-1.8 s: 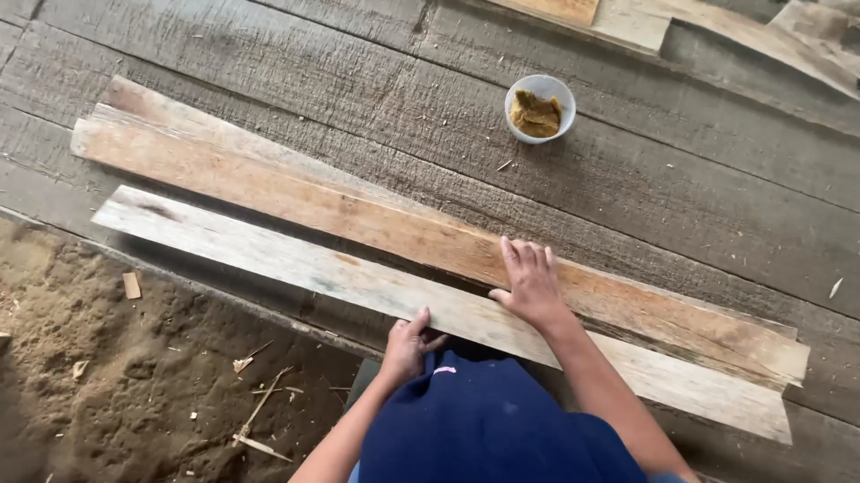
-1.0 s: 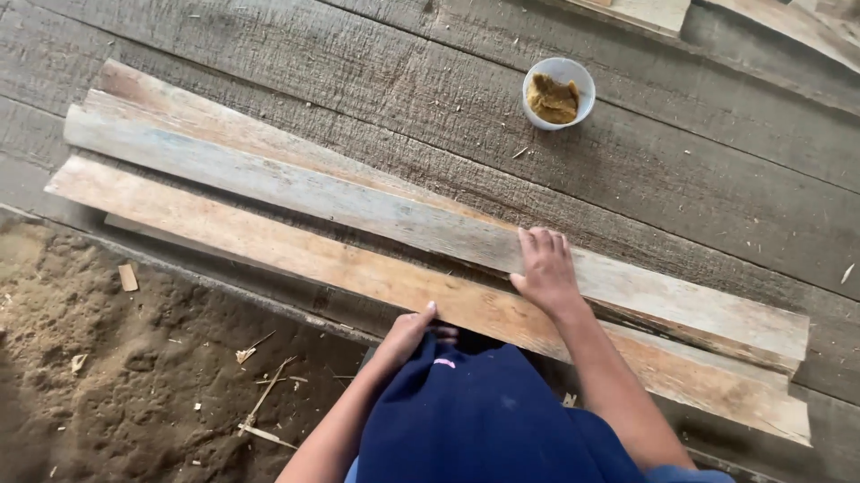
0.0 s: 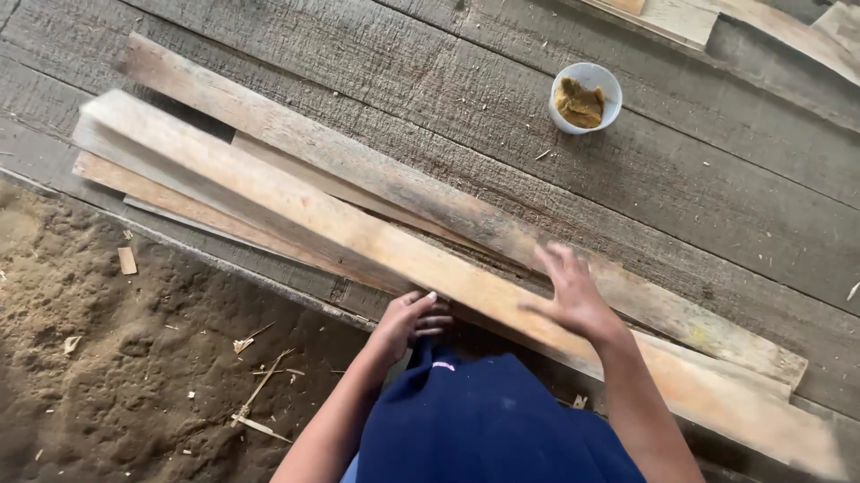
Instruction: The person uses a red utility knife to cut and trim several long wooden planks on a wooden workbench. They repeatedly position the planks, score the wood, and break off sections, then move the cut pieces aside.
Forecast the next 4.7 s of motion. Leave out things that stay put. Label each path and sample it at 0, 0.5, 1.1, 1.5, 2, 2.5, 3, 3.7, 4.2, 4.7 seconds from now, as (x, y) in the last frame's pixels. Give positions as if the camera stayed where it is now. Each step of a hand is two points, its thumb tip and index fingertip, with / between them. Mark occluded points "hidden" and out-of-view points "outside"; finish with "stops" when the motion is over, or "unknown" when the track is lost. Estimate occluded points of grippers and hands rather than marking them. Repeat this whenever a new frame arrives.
pale grey plank with dark knot: (188, 223) (188, 223) (188, 223) (188, 223) (211, 219) (228, 201) hidden hidden hidden hidden
orange-brown wooden plank: (249, 233) (249, 233) (249, 233) (249, 233) (226, 210) (247, 161) (466, 248) hidden hidden hidden
whitish-grey wooden plank: (255, 215) (255, 215) (255, 215) (255, 215) (247, 203) (250, 146) (437, 234) hidden hidden hidden
light tan speckled plank: (450, 278) (447, 276) (447, 276) (447, 276) (445, 266) (423, 219) (512, 253) (661, 315) stops
long plank with dark stains: (464, 217) (495, 197) (496, 203) (547, 151) stops
left hand: (438, 294)/(441, 296) (439, 316)/(440, 326) (437, 304)/(429, 309) (434, 308)/(431, 309) (431, 285)/(424, 291) (425, 250)/(429, 268) (557, 308)/(561, 311) (785, 343)/(776, 328) outside outside
right hand: (517, 315)/(535, 253) (547, 256)/(567, 214) (543, 268)/(563, 224) (532, 262)/(548, 227) (489, 322)/(481, 262) (490, 286)/(497, 243) (570, 342)/(578, 312) (751, 314)/(746, 291) outside outside

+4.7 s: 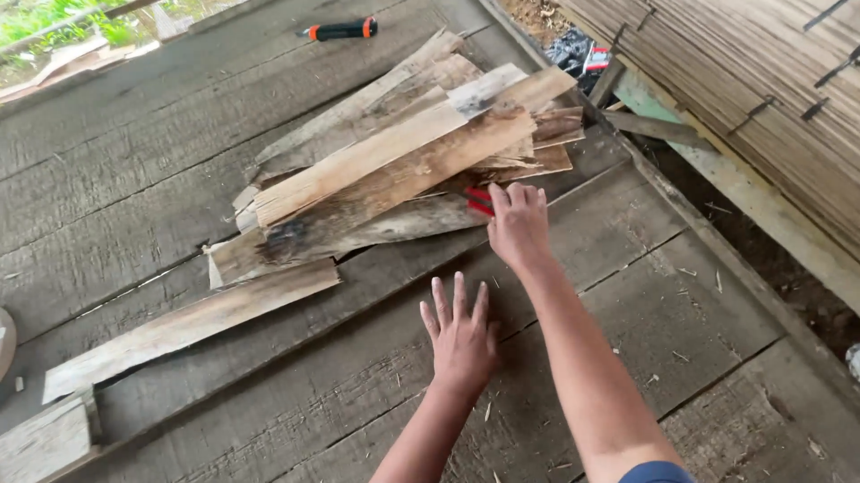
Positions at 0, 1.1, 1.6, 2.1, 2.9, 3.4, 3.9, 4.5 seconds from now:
whitish-grey wooden plank: hidden outside outside hidden (305, 436) stops
red utility knife: (484, 203) outside outside outside outside outside outside outside
left hand: (494, 330)/(484, 288) outside outside outside outside outside outside outside
right hand: (496, 224)/(493, 187) outside outside outside outside outside outside outside

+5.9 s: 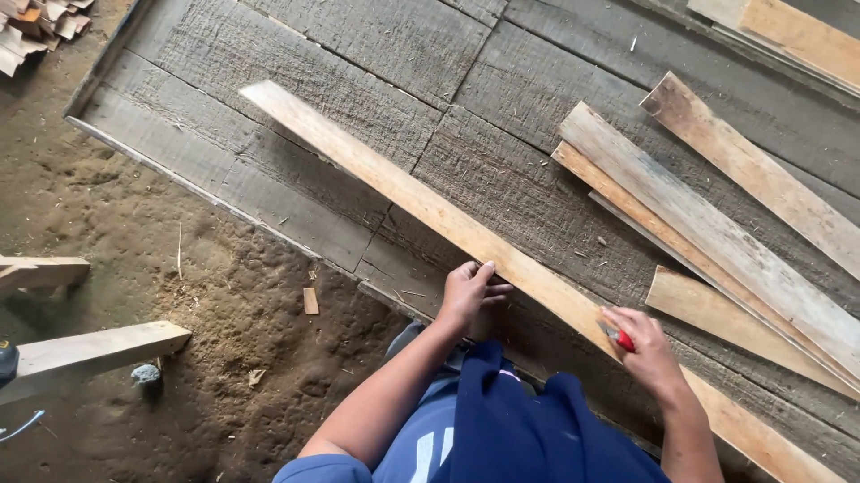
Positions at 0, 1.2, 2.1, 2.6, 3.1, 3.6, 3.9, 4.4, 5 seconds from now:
whitish-grey wooden plank: (732, 252) (732, 252) (732, 252) (732, 252) (732, 252) (732, 252) (732, 252) (732, 252) (840, 326)
light tan speckled plank: (537, 282) (545, 292) (471, 314) (404, 274) (387, 266) (395, 272) (420, 285) (336, 266) (336, 266)
red utility knife: (626, 341) (647, 345) (551, 336) (478, 306) (537, 343) (532, 352) (601, 380) (610, 391) (620, 399)
left hand: (494, 262)/(486, 275) (481, 272)/(487, 271) (432, 273)/(428, 247) (358, 238)/(352, 214) (352, 244)/(348, 217) (378, 268)/(371, 231) (442, 303)/(458, 274) (503, 285)/(502, 268) (712, 264)/(752, 209)
right hand: (609, 342)/(602, 312) (632, 349)/(629, 327) (547, 341)/(534, 318) (476, 306)/(462, 279) (517, 352)/(532, 320) (514, 352)/(529, 318) (594, 385)/(598, 357) (613, 394)/(616, 355) (618, 401)/(620, 367)

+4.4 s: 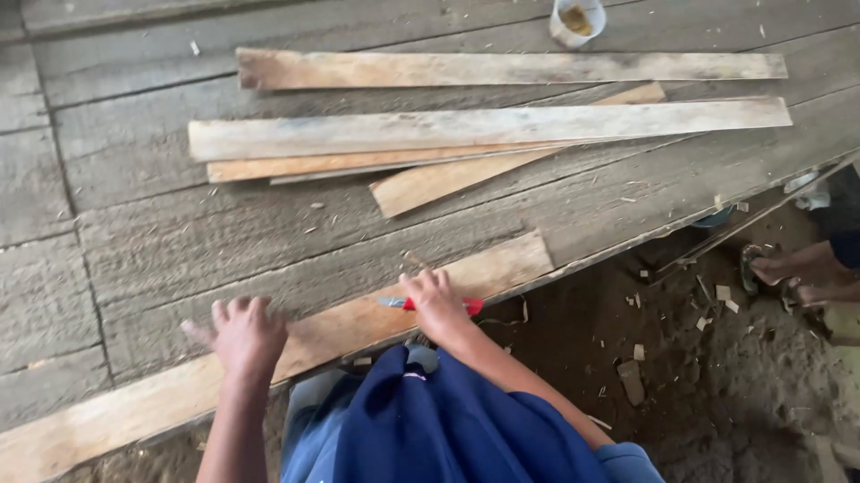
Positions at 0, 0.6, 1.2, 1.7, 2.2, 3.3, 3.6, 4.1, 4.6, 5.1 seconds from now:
whitish-grey wooden plank: (504, 127) (487, 144) (462, 216) (488, 214) (451, 140) (155, 175) (196, 134) (191, 102) (173, 90) (145, 76)
red utility knife: (423, 305) (440, 301) (538, 212) (543, 222) (526, 161) (329, 181) (321, 173) (318, 87) (322, 61) (329, 78)
left hand: (280, 314)/(270, 302) (398, 160)/(381, 104) (370, 220)/(379, 212) (371, 263)/(369, 218) (344, 229)/(333, 228) (133, 191)/(140, 193) (203, 132)/(201, 142) (85, 115)/(92, 122) (89, 99)/(102, 104) (63, 86)/(75, 92)
right hand: (427, 305)/(404, 277) (440, 304)/(420, 280) (544, 175)/(546, 189) (544, 189)/(547, 202) (526, 123)/(517, 117) (318, 202)/(301, 143) (290, 159)/(296, 161) (314, 49)/(312, 61) (304, 61)/(313, 61) (314, 52)/(319, 47)

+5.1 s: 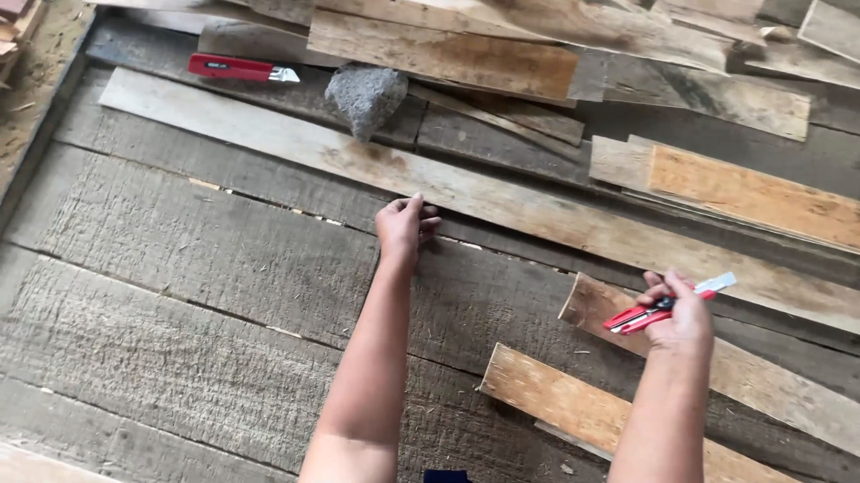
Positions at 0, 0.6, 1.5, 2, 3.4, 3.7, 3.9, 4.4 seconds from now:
orange-brown wooden plank: (598, 413) (598, 413) (598, 413) (598, 413) outside outside outside outside
whitish-grey wooden plank: (477, 196) (467, 181) (461, 187) (453, 179) (533, 135) stops
red utility knife: (661, 307) (672, 293) (619, 243) (609, 242) outside outside outside outside
left hand: (419, 195)/(424, 203) (417, 193)/(386, 169) (395, 185)/(359, 165) (392, 178)/(353, 158) outside/(567, 433) outside outside outside
right hand: (664, 272)/(673, 272) (678, 268)/(683, 268) (613, 253)/(619, 248) (600, 258)/(607, 255) outside outside outside outside

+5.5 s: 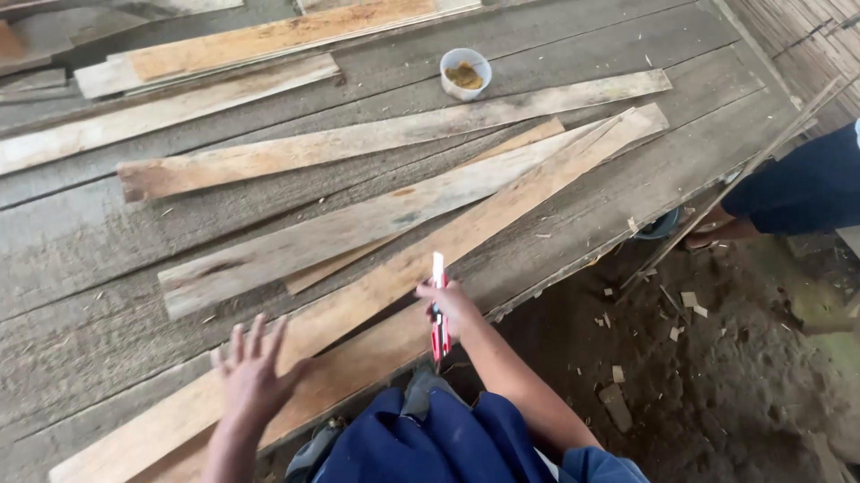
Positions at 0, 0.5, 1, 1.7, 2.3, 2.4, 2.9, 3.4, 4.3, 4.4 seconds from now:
orange-brown wooden plank: (396, 275) (444, 243) (407, 244) (412, 268) (407, 264) (409, 265) (415, 277) (495, 243) (594, 213) (594, 211)
red utility knife: (438, 311) (506, 260) (533, 219) (528, 247) (531, 252) (520, 260) (478, 292) (575, 241) (546, 224) (547, 222)
left hand: (314, 362)/(282, 318) (372, 321)/(354, 277) (342, 297)/(328, 260) (352, 335)/(354, 290) (350, 329)/(331, 288) (362, 322)/(341, 279) (422, 305)/(402, 255) (333, 329)/(325, 325) (454, 269)/(446, 249) (435, 304)/(411, 288)
right hand: (415, 290)/(421, 290) (487, 243)/(485, 241) (529, 219)/(530, 202) (517, 224)/(523, 230) (525, 228)/(535, 228) (512, 238)/(521, 236) (468, 259)/(472, 275) (571, 207)/(574, 220) (539, 236)/(535, 222) (542, 235)/(539, 222)

